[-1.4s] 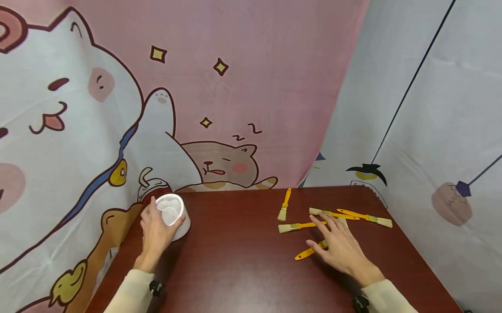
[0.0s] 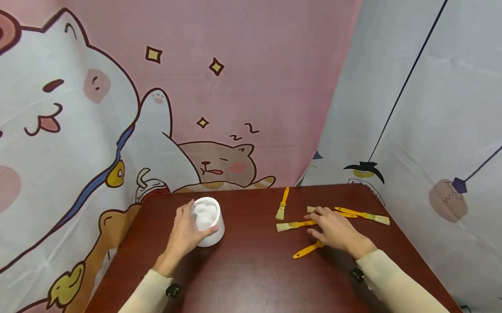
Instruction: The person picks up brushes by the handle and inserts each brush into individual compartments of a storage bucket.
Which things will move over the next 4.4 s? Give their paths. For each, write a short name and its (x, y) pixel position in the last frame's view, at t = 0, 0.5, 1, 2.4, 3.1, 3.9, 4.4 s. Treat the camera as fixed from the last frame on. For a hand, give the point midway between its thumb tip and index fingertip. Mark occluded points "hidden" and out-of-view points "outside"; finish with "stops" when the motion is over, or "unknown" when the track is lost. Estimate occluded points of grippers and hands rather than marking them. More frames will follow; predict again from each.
white round divided storage bucket: (208, 222) (221, 226) (234, 230) (245, 232) stops
left hand: (210, 214) (224, 219) (239, 225) (247, 227) stops
right hand: (313, 226) (308, 225) (305, 225) (297, 226) stops

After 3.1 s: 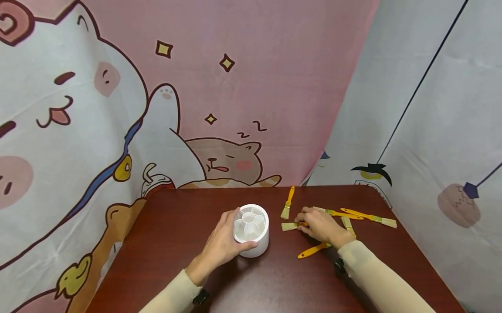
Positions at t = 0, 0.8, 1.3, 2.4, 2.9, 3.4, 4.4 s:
yellow-handled paintbrush: (303, 224) (302, 226) (302, 226) (301, 219) (302, 218) (300, 216) (293, 214)
right hand: (303, 227) (303, 228) (301, 228) (302, 221) (302, 220) (299, 219) (295, 217)

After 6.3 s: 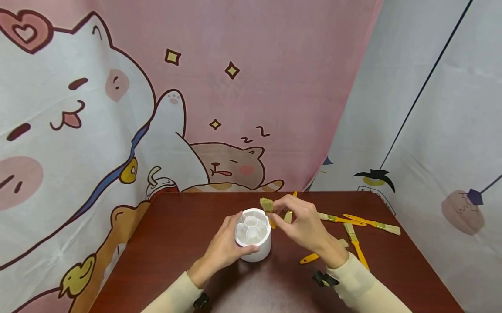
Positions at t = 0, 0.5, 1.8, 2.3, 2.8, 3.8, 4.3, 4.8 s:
yellow-handled paintbrush: (270, 214) (265, 216) (266, 231) (266, 232) (266, 234) (257, 235) stops
right hand: (276, 215) (271, 218) (270, 231) (272, 232) (274, 233) (296, 236) (306, 240) (315, 242)

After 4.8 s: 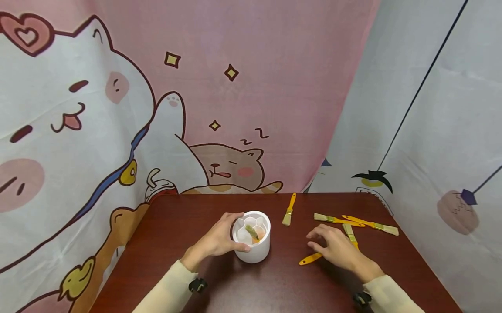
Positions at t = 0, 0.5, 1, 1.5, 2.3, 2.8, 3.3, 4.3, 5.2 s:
yellow-handled paintbrush: (318, 256) (318, 256) (318, 256) (323, 250) (318, 247) (316, 243) (317, 242) (314, 236) (309, 228)
right hand: (314, 242) (320, 243) (330, 246) (332, 250) (332, 250) (326, 243) (322, 239) (316, 234) (312, 224)

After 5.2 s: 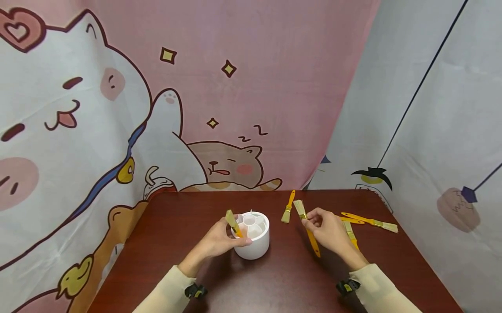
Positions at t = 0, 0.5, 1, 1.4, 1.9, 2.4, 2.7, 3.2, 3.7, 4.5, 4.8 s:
yellow-handled paintbrush: (307, 228) (298, 222) (292, 219) (279, 214) (267, 212) (260, 216) (258, 221) (256, 228) (255, 232) stops
right hand: (311, 223) (302, 216) (297, 213) (285, 213) (273, 213) (266, 219) (265, 223) (262, 231) (261, 237) stops

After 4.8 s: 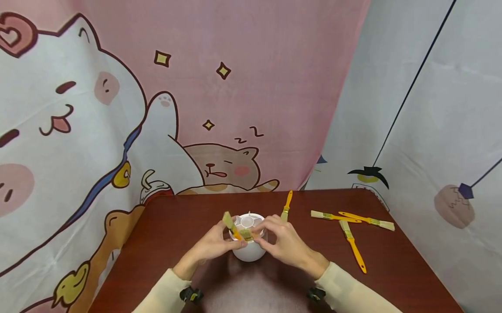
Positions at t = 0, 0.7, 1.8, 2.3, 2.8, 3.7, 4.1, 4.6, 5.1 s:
yellow-handled paintbrush: (248, 236) (232, 233) stops
right hand: (259, 238) (279, 228) (319, 223) (333, 225) (344, 225) (356, 233) stops

